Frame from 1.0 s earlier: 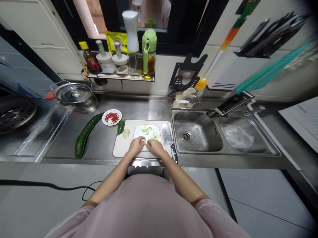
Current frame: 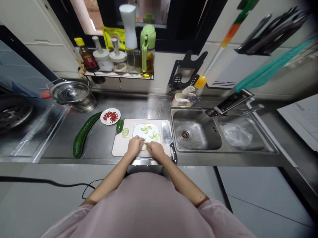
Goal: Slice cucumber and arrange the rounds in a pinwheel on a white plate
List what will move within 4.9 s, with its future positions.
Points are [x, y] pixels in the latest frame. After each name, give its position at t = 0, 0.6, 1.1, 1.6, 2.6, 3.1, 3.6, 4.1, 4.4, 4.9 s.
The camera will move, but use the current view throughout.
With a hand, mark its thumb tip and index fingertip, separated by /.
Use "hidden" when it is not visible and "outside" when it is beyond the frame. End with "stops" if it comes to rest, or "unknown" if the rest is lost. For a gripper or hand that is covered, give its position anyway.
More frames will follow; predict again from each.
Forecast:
thin cucumber slice: hidden hidden hidden hidden hidden hidden [125, 134] [134, 135] [141, 137] [144, 135]
left hand: [143, 142]/[144, 141] [143, 143]/[144, 141] [143, 143]/[144, 140] [143, 143]/[144, 141] [140, 140]/[141, 138] [124, 136]/[121, 135] [125, 137]/[124, 135] unknown
right hand: [148, 146]/[146, 145] [147, 147]/[146, 145] [146, 147]/[146, 147] [145, 149]/[146, 146] [147, 148]/[147, 142] [154, 147]/[153, 145] [154, 147]/[153, 145] [149, 135]/[148, 133] [143, 133]/[143, 134] [146, 132]/[146, 134]

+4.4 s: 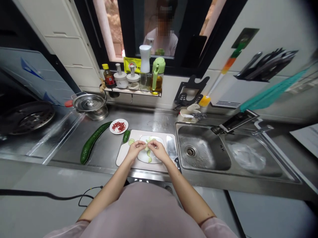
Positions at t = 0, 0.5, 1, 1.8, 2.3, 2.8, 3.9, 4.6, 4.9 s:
thin cucumber slice: [147, 147] [149, 146] [149, 148] [150, 151] [150, 152] [148, 152] [149, 154] stops
left hand: [146, 145]/[145, 144] [146, 142]/[147, 146] [147, 144]/[147, 146] [149, 145]/[145, 141] [149, 145]/[146, 141] [146, 154]/[147, 150] [146, 156]/[147, 155] [146, 155]/[147, 154] [148, 153]/[148, 154]
right hand: [148, 144]/[148, 145] [151, 144]/[151, 145] [151, 145]/[151, 146] [151, 147]/[152, 149] [151, 147]/[153, 149] [151, 151]/[152, 152] [151, 154]/[152, 153] [155, 151]/[156, 152] [155, 156]/[157, 157]

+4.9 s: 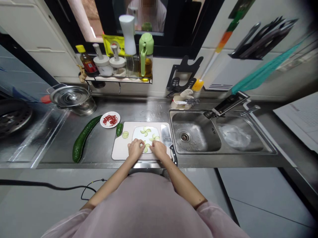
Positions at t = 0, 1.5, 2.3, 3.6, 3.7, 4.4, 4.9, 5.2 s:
thin cucumber slice: hidden hidden [125, 136] [127, 134] [129, 132] [142, 133] [143, 135] [143, 136]
left hand: [144, 144]/[143, 145] [143, 144]/[143, 144] [124, 140]/[123, 138] [128, 133]/[126, 134] [129, 130]/[127, 132] [141, 133]/[138, 131] stops
right hand: [151, 146]/[153, 146] [159, 144]/[160, 147] [165, 142]/[167, 147] [163, 141]/[165, 147] [161, 139]/[163, 144] [144, 130]/[143, 131] stops

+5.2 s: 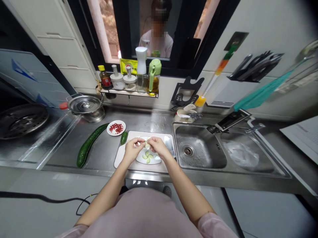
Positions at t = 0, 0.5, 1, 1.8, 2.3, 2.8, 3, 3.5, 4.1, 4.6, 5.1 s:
thin cucumber slice: [147, 145] [147, 145] [143, 147] [140, 147] stops
left hand: [144, 143]/[144, 142] [144, 143]/[145, 143] [141, 144]/[140, 144] [138, 146]/[138, 144] [137, 146]/[138, 144] [138, 145]/[138, 143] [138, 145]/[138, 143] [138, 145]/[139, 143] [138, 145]/[139, 143] [129, 146]/[130, 144] [126, 147]/[126, 146]
right hand: [148, 141]/[148, 143] [148, 142]/[148, 144] [144, 145]/[144, 147] [142, 147]/[141, 148] [141, 147]/[141, 147] [143, 151]/[143, 150] [143, 151]/[143, 150] [143, 151]/[143, 150] [142, 150]/[143, 150] [143, 156]/[143, 156] [148, 161]/[147, 161]

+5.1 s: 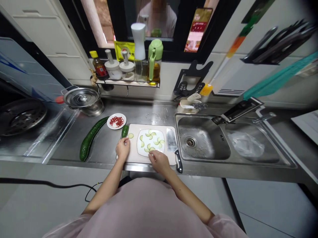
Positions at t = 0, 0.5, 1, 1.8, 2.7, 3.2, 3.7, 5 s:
thin cucumber slice: [131, 136] [131, 136] [131, 135] [145, 138] [148, 137] [146, 142] [146, 142] [143, 138]
left hand: [127, 141]/[128, 139] [129, 139]/[128, 136] [131, 138]/[129, 135] [144, 137]/[143, 131] [146, 136]/[145, 136] [146, 136]/[143, 132] [145, 137]/[142, 131] [138, 141]/[137, 138]
right hand: [150, 154]/[149, 154] [155, 156]/[153, 156] [155, 156]/[153, 157] [151, 137]/[150, 135] [151, 136]/[152, 138] [148, 137]/[150, 139] [147, 137]/[149, 140] [145, 138]/[144, 140]

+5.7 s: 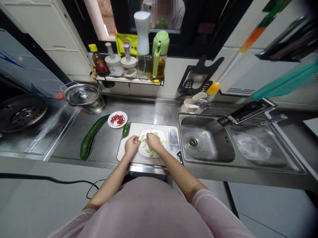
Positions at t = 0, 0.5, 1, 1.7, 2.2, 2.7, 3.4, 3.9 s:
left hand: [139, 141]/[138, 138] [142, 140]/[142, 140] [142, 140]/[141, 139] [152, 144]/[152, 144] [159, 150]/[161, 148] [155, 146]/[156, 144] [117, 135]/[117, 134] [107, 123]/[108, 120]
right hand: [147, 139]/[147, 138] [146, 138]/[147, 138] [144, 135]/[146, 134] [166, 138]/[167, 139] [163, 141]/[165, 142] [170, 137]/[171, 139] [194, 143]/[193, 143] [188, 142]/[189, 143]

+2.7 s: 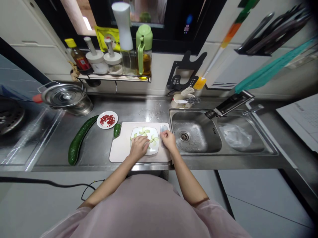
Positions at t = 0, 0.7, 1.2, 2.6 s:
left hand: [147, 143]/[148, 141] [107, 136]/[107, 135] [95, 124]/[96, 121] [106, 117]/[107, 118]
right hand: [161, 133]/[162, 135] [184, 137]/[184, 137] [178, 137]/[180, 137] [174, 135]/[176, 135]

